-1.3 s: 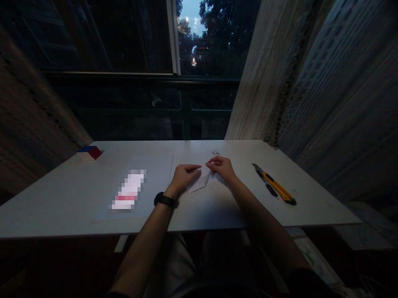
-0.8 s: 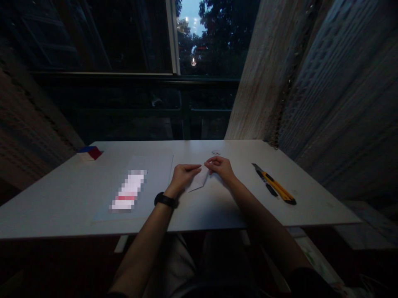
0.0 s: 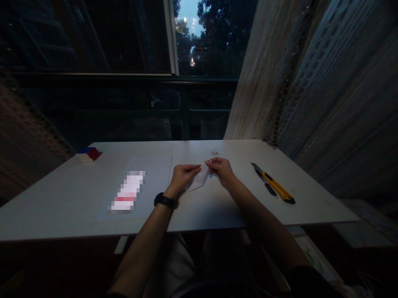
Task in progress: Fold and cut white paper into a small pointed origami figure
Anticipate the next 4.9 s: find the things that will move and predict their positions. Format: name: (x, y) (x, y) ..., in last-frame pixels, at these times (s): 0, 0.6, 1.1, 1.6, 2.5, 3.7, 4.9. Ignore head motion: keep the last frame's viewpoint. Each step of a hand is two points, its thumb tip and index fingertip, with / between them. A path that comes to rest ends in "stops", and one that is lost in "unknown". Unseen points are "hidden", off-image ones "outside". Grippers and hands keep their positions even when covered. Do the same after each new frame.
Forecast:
right hand: (206, 163)/(209, 164) (205, 162)/(209, 165) (206, 161)/(208, 166) (206, 161)/(210, 168) (205, 163)/(208, 169) (207, 161)/(209, 166) (198, 170)/(203, 177)

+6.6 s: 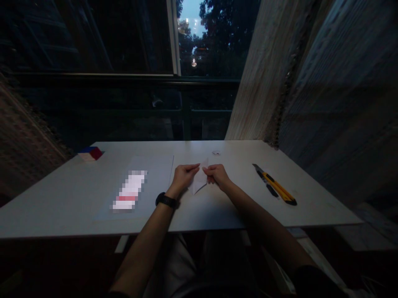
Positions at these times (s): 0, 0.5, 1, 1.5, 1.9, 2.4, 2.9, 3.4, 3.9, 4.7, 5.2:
right hand: (202, 168)/(207, 176) (204, 167)/(210, 171) (207, 164)/(211, 169) (200, 170)/(205, 177) (198, 171)/(204, 180) (199, 171)/(205, 178) (202, 168)/(211, 174) (207, 163)/(212, 170) (201, 169)/(209, 175) (209, 159)/(212, 171) (200, 169)/(206, 178)

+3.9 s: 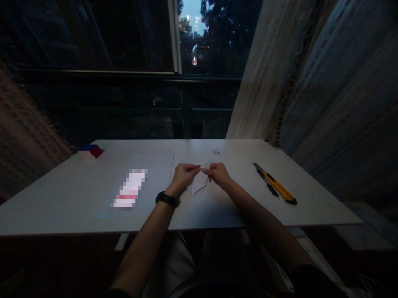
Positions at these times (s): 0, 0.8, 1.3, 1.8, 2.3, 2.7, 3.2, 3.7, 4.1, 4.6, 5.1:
folded white origami paper: (200, 180) (202, 180) (197, 177) (195, 176) (199, 178) (200, 178) (202, 179) (202, 180) (195, 175) (195, 175) (199, 172)
left hand: (201, 169)/(200, 167) (204, 172)/(203, 169) (197, 165)/(195, 162) (195, 163)/(193, 160) (200, 167)/(198, 163) (201, 168)/(200, 165) (203, 171)/(203, 168) (204, 172)/(204, 170) (195, 164)/(193, 161) (194, 163)/(192, 161) (199, 168)/(194, 161)
right hand: (201, 167)/(210, 174) (209, 158)/(212, 170) (200, 168)/(206, 177) (200, 166)/(204, 177) (202, 166)/(208, 174) (204, 162)/(208, 172) (208, 162)/(212, 169) (211, 160)/(213, 169) (201, 167)/(204, 174) (198, 174)/(202, 164) (205, 165)/(204, 159)

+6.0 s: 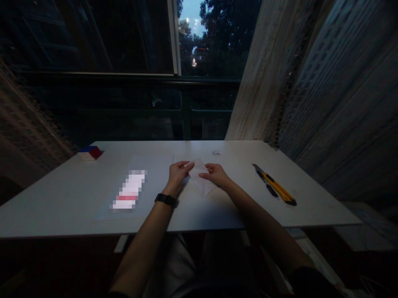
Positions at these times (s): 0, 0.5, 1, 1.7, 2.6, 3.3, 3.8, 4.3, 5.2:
folded white origami paper: (200, 179) (204, 177) (201, 169) (204, 164) (205, 164) (207, 160) stops
left hand: (196, 164)/(192, 163) (197, 166)/(195, 166) (194, 164)/(194, 166) (195, 164)/(192, 159) (202, 170)/(201, 164) (203, 169)/(202, 168) (203, 169)/(200, 167) (199, 164)/(200, 165) (204, 171)/(202, 162)
right hand: (200, 175)/(200, 170) (202, 171)/(203, 169) (206, 167)/(210, 155) (209, 164)/(215, 154) (208, 169)/(206, 164) (208, 165)/(207, 165) (206, 164)/(207, 168) (205, 169)/(203, 175) (203, 165)/(205, 171)

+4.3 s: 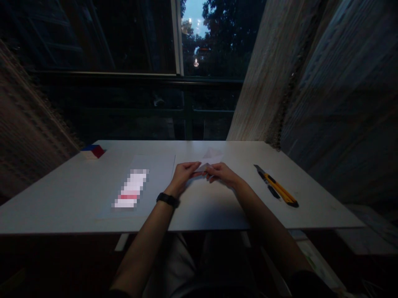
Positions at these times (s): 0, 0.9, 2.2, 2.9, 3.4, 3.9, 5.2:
folded white origami paper: (209, 160) (209, 159) (200, 161) (196, 159) (199, 161) (202, 161) (205, 160)
left hand: (201, 164)/(202, 165) (206, 171)/(204, 162) (201, 166)/(197, 173) (198, 164)/(194, 169) (200, 163)/(199, 168) (200, 164)/(199, 169) (201, 167)/(198, 166)
right hand: (207, 169)/(204, 175) (205, 165)/(207, 171) (202, 171)/(210, 154) (198, 175)/(199, 167) (202, 168)/(202, 165) (204, 165)/(205, 163) (205, 163)/(207, 164)

